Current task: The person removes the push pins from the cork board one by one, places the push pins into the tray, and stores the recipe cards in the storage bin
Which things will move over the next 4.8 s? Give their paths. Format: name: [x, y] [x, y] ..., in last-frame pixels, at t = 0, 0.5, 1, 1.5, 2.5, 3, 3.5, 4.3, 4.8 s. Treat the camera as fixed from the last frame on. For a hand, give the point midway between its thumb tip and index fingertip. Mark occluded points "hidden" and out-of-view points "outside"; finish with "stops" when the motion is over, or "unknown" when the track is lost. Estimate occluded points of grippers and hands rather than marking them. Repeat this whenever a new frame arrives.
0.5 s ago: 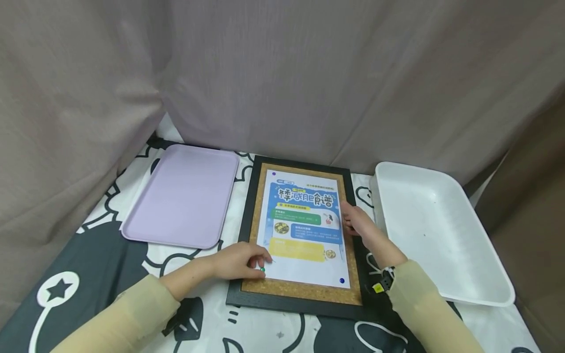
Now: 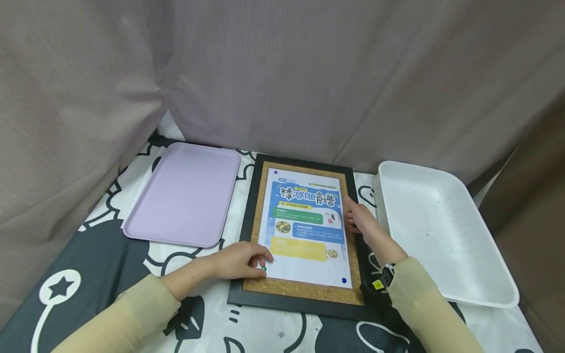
right hand: [358, 201] [361, 200] [350, 197] [360, 192] [356, 196] [357, 201] [350, 218] stops

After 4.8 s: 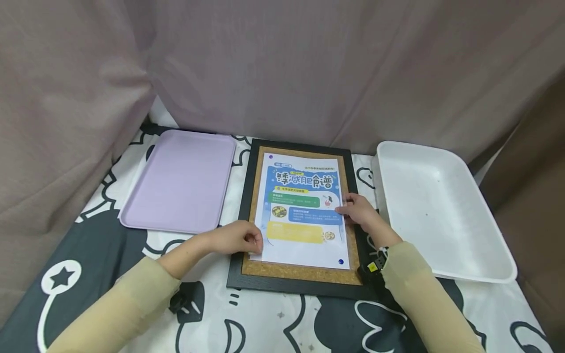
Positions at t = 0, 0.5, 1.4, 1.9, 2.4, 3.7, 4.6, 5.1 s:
left hand: [270, 250] [246, 213] [221, 187] [218, 175] [218, 169] [219, 172] [237, 171] [275, 190]

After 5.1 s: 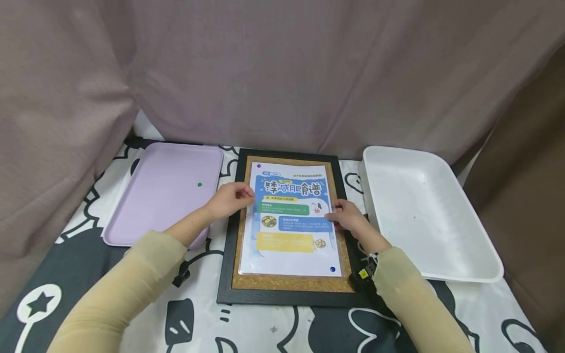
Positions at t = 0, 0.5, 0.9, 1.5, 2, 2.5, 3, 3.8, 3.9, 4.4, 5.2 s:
blue push pin: [333, 269] [333, 269] [333, 269] [333, 269] [331, 266] [329, 264] [328, 262] [299, 222] [294, 218] [263, 206] hidden
left hand: [264, 198] [303, 224] [331, 244] [343, 262] [342, 267] [340, 271] [336, 258] [308, 221] [303, 217] [272, 205] [237, 197]

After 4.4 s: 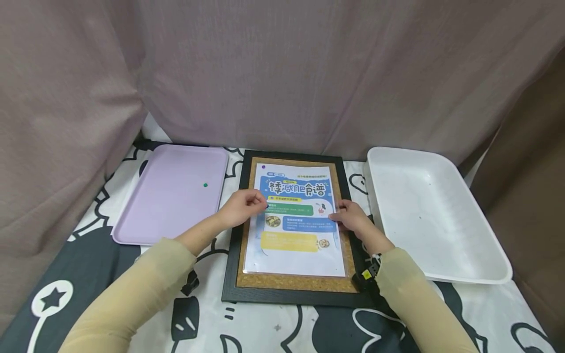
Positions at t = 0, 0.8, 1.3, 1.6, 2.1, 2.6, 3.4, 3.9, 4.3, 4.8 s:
blue push pin: [267, 206] hidden hidden hidden hidden hidden [208, 200] stops
left hand: [276, 205] [242, 197] [229, 196] [219, 197] [216, 198] [216, 198] [221, 190] [243, 184] [263, 182] [275, 171]

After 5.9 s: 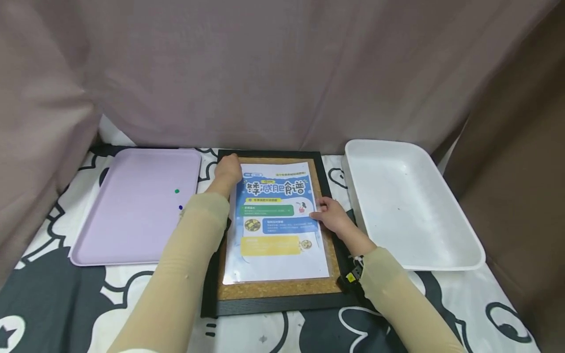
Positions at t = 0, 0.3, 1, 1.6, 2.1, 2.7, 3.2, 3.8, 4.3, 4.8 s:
purple push pin: hidden hidden hidden hidden hidden hidden hidden hidden [179, 211] [166, 212]
left hand: [247, 163] [249, 163] [246, 172] [244, 176] [252, 189] [255, 198] [244, 205] [220, 207] [192, 204] [176, 211]

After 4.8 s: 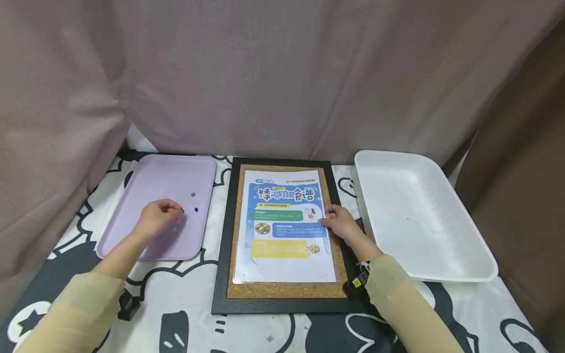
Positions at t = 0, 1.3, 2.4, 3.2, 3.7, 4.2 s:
laminated recipe card: [283, 223] [283, 223] [283, 223] [300, 214] [399, 193] [504, 205]
left hand: [191, 211] [198, 215] [218, 210] [236, 213] [230, 213] [212, 202]
right hand: [331, 214] [331, 214] [331, 214] [350, 196] [452, 182] outside

